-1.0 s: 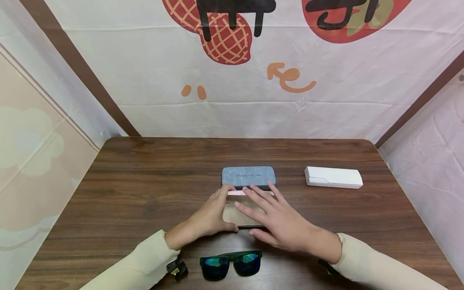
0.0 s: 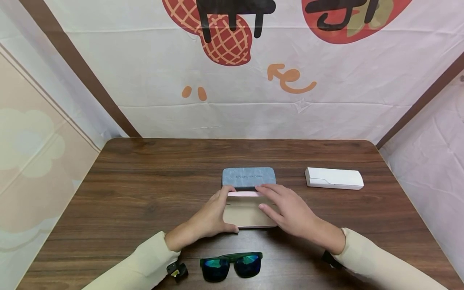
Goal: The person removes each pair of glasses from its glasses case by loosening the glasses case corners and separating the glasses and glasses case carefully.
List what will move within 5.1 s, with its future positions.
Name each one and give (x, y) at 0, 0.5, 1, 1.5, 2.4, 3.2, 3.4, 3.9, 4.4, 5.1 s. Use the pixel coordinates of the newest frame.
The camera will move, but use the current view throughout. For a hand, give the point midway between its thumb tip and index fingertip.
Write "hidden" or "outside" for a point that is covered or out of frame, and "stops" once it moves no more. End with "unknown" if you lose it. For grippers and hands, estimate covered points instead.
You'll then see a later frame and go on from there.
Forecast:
right hand: (248, 197) (253, 192) (255, 191) (254, 191) (253, 194) (254, 198) (254, 199) (253, 202) (253, 204) (254, 206)

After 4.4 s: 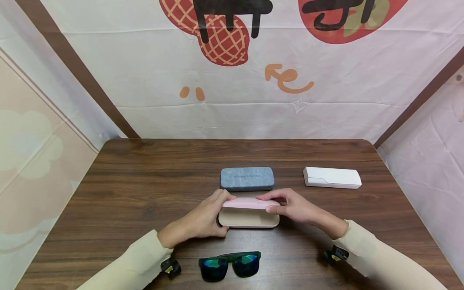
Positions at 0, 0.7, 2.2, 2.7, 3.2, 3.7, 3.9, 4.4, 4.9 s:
right hand: (251, 204) (252, 206) (252, 219) (252, 221) (252, 216) stops

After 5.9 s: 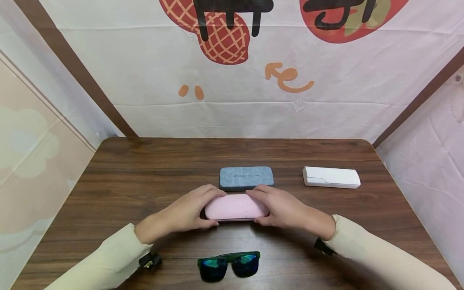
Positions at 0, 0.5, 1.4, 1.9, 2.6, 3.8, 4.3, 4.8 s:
pink glasses case: (236, 207) (227, 201) (204, 195) (192, 190) (176, 182) (170, 180) stops
left hand: (214, 208) (204, 202) (183, 195) (172, 190) (156, 183) (150, 180) stops
right hand: (240, 206) (230, 200) (210, 194) (199, 190) (183, 183) (176, 181) stops

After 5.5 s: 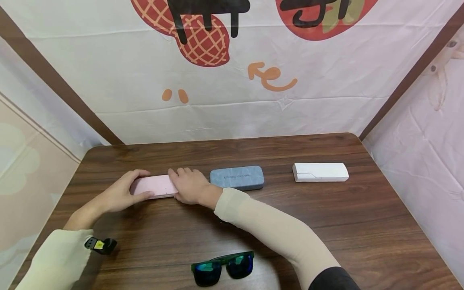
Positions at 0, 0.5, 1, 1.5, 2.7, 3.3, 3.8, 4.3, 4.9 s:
left hand: (143, 184) (139, 174) (143, 184) unknown
right hand: (163, 183) (154, 183) (162, 181) (171, 181) (207, 176) unknown

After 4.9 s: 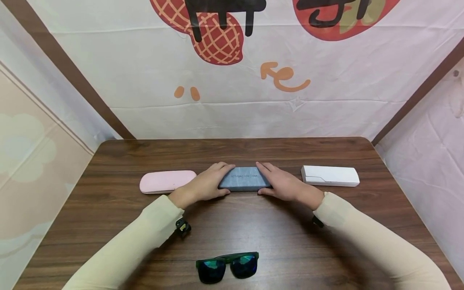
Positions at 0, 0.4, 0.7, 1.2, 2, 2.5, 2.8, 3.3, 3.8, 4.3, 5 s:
right hand: (247, 176) (247, 177) (247, 177) (247, 177) (248, 176) (248, 174) (248, 172) (248, 170) (249, 169) (251, 162) (251, 162)

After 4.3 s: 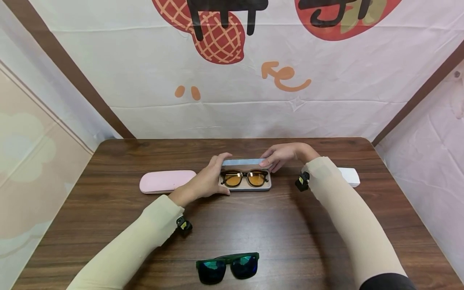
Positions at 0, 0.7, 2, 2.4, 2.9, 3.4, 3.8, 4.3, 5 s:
right hand: (251, 162) (251, 162) (251, 161) (250, 161) (247, 158) (245, 159) (245, 162) (243, 169) unknown

